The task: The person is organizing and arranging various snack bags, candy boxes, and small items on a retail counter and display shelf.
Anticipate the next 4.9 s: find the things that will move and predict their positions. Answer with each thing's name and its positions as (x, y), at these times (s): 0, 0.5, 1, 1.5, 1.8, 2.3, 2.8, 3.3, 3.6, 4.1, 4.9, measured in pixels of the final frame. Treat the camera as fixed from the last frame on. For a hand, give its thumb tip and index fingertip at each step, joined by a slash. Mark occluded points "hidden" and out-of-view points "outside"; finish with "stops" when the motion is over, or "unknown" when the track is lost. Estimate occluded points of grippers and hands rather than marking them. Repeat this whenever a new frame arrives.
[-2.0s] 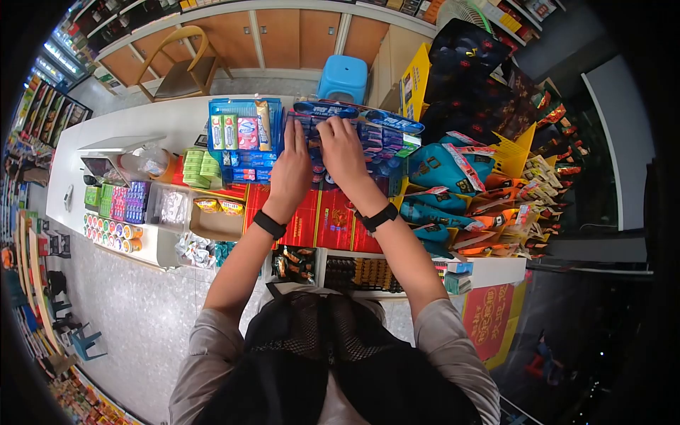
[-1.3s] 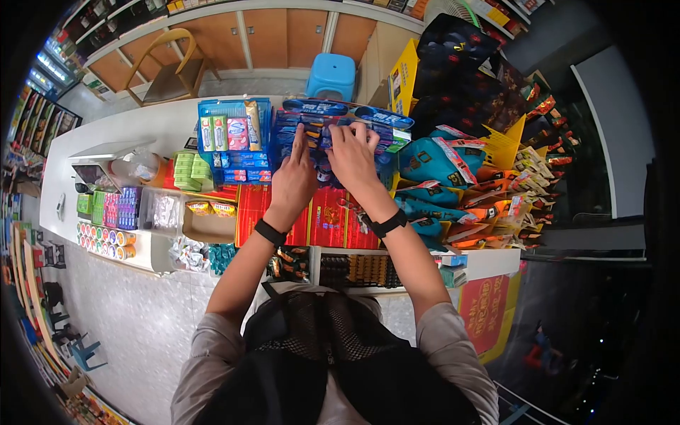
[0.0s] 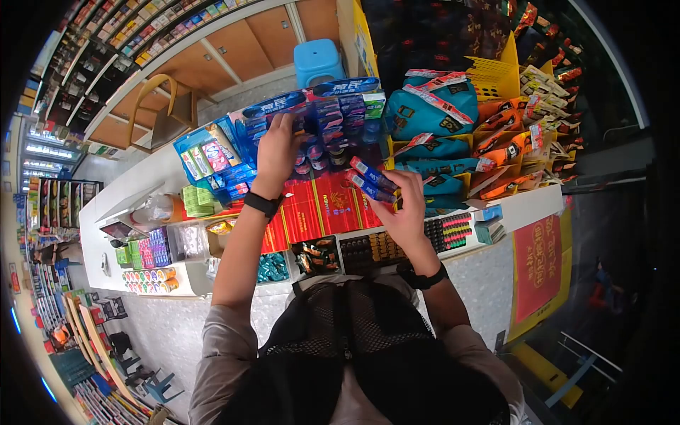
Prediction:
bunch of blue and pink gum packs: (371, 180) (326, 146) (288, 119) (287, 122) (289, 126) stops
green and white gum pack: (202, 160) (202, 160) (202, 160) (202, 160) (202, 160) (202, 160) (202, 160) (200, 161) (198, 153) (187, 175) (191, 166)
left hand: (300, 136)/(293, 115) (294, 161)/(284, 139) (289, 168)/(267, 144) (288, 166)/(261, 141) (287, 166)/(268, 143) (268, 230)/(264, 218) (206, 218)/(200, 209) (185, 177)/(173, 162) (178, 187)/(166, 182) (180, 177)/(169, 168) (191, 175)/(179, 161)
right hand: (373, 199)/(384, 173) (328, 166)/(337, 134) (277, 134)/(272, 105) (279, 136)/(270, 115) (286, 144)/(277, 127) (338, 225)/(340, 215) (263, 220)/(259, 209) (198, 169)/(191, 153) (194, 166)/(193, 155) (211, 187)/(206, 179) (213, 166)/(203, 148)

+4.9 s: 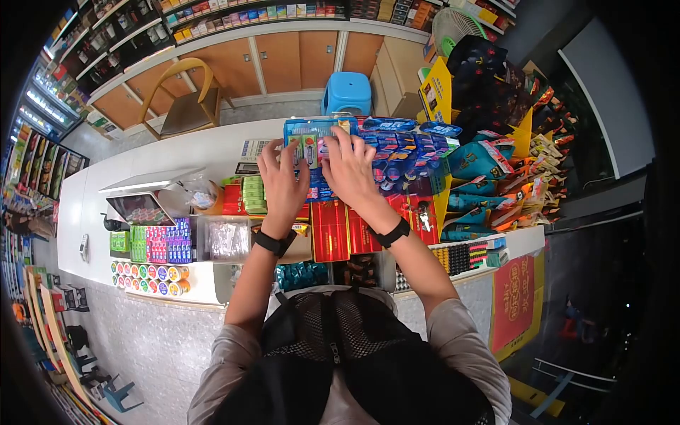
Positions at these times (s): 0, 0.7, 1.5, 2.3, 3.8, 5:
pink gum box: (324, 150) (370, 183) (342, 140) (344, 145) (327, 147) (328, 150)
orange and white gum pack: (345, 131) (342, 134) (321, 138) (328, 139) (347, 135) (350, 144)
left hand: (302, 161)/(298, 141) (348, 146)/(331, 141) (326, 157)/(312, 147) (323, 154)/(289, 126) (324, 153)/(318, 134) (307, 183)/(299, 158)
right hand: (330, 159)/(329, 138) (368, 188)/(382, 180) (341, 153)/(343, 133) (338, 155)/(347, 130) (343, 137)/(351, 114) (397, 344)/(393, 344)

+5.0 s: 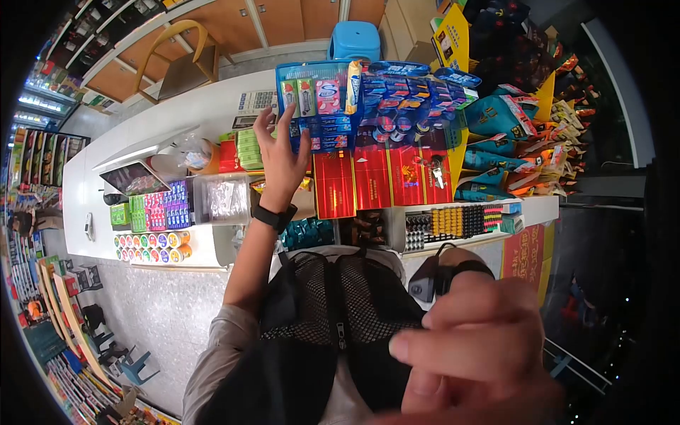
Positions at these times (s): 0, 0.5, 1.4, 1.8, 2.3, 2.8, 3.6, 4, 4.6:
slim blue gum pack: hidden (306, 134) (306, 134) (306, 134) (306, 134) (302, 131) (326, 138) (340, 139) (339, 141)
left hand: (304, 133)/(293, 106) (291, 127)/(268, 102) (285, 118)/(276, 92) (286, 118)/(276, 93) (286, 124)/(274, 100) (291, 147)/(280, 139) (313, 153)/(289, 126) (313, 156)/(296, 123) (317, 151)/(300, 125)
right hand: (392, 366)/(385, 372) (353, 83)/(367, 68) (348, 75)/(350, 53) (350, 72)/(357, 50) (337, 131)/(344, 119) (296, 134)/(312, 125) (325, 154)/(337, 148) (335, 156)/(348, 153) (332, 161)/(345, 159)

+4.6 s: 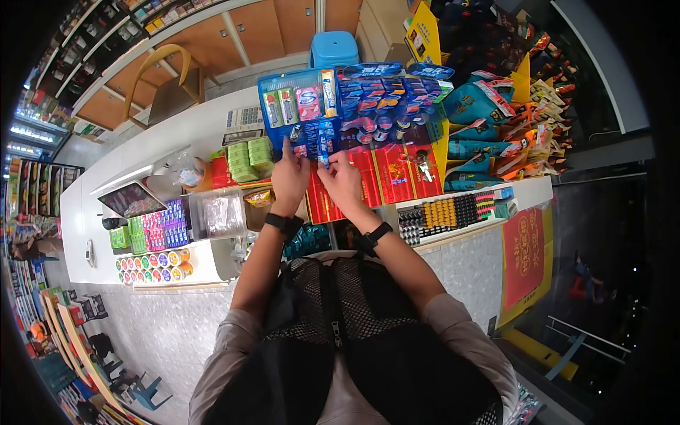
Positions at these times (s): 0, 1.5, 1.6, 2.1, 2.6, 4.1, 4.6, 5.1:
slim blue gum pack: (323, 146) (295, 134) (288, 135) stops
light green mint tin: hidden hidden hidden (241, 176) (242, 178) (248, 172) (237, 180) (254, 169)
left hand: (304, 158)/(285, 135) (280, 141)/(270, 137) (280, 141)/(270, 136) (232, 182)/(225, 169) (230, 190)/(230, 170) (240, 182)/(233, 171) (223, 186)/(222, 175) (243, 185)/(239, 174)
right hand: (319, 165)/(331, 162) (293, 143)/(302, 136) (289, 145)/(298, 138) (258, 181)/(257, 168) (251, 184)/(251, 171) (265, 171)/(259, 161) (248, 184)/(246, 174) (259, 176)/(264, 163)

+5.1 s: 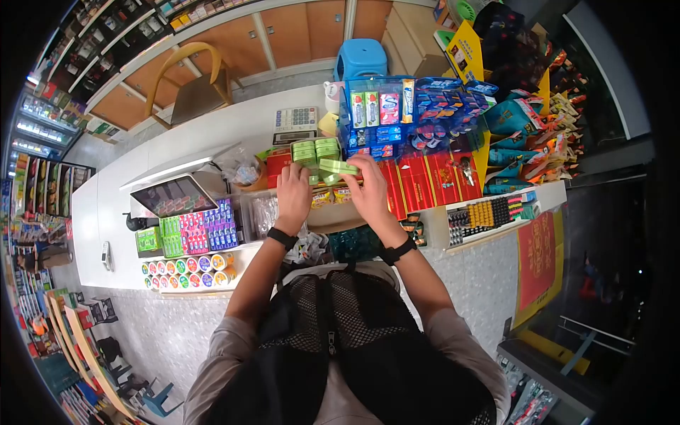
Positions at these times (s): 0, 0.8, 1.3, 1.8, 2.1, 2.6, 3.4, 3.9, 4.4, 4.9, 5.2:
light green mint tin: (338, 167) (309, 161) (306, 164) (306, 165) (305, 164) (304, 165) (303, 166) (303, 166) (307, 166) (296, 172) (305, 169)
light green mint tin: hidden hidden hidden (328, 169) (325, 170) (321, 171) (314, 172) (333, 168) (324, 180) (331, 169) (329, 168)
left hand: (309, 185)/(306, 173) (300, 184)/(296, 172) (303, 181)/(295, 163) (308, 179)/(309, 161) (305, 182)/(308, 160) (309, 186)/(307, 161) (299, 186)/(299, 165) (300, 184)/(298, 164) (302, 174)/(298, 163) (295, 181)/(291, 168) (301, 178)/(299, 164)
right hand: (342, 174)/(349, 162) (317, 166)/(317, 156) (319, 172)/(312, 162) (338, 172)/(334, 163) (335, 172)/(333, 164) (330, 172)/(330, 160) (313, 180)/(315, 168) (342, 176)/(343, 164) (333, 182)/(333, 172) (340, 181)/(340, 163) (340, 179)/(343, 160)

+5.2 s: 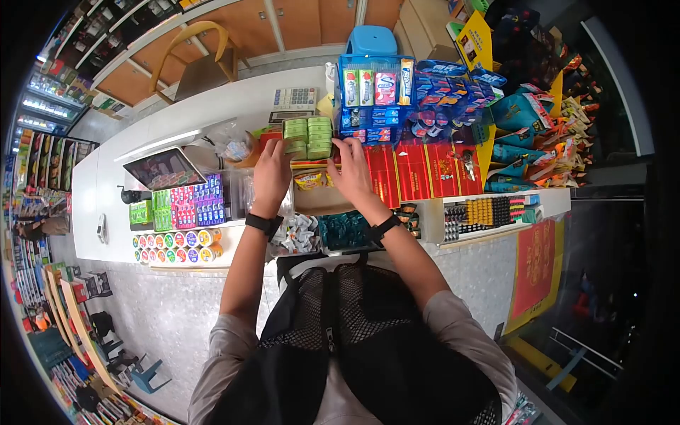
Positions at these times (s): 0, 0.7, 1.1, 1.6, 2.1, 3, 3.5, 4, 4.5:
left hand: (289, 155)/(288, 141) (290, 162)/(290, 149) (290, 159)/(293, 144) (289, 165)/(284, 147) (294, 161)/(283, 138) (296, 158)/(301, 137) (297, 159)/(300, 139) (244, 212)/(242, 207) (246, 241)/(246, 236)
right hand: (330, 160)/(334, 140) (319, 156)/(327, 141) (305, 140)/(325, 131) (291, 144)/(318, 120) (289, 143)/(315, 130) (321, 154)/(321, 141) (329, 156)/(328, 140) (363, 205)/(369, 196) (337, 191)/(337, 173)

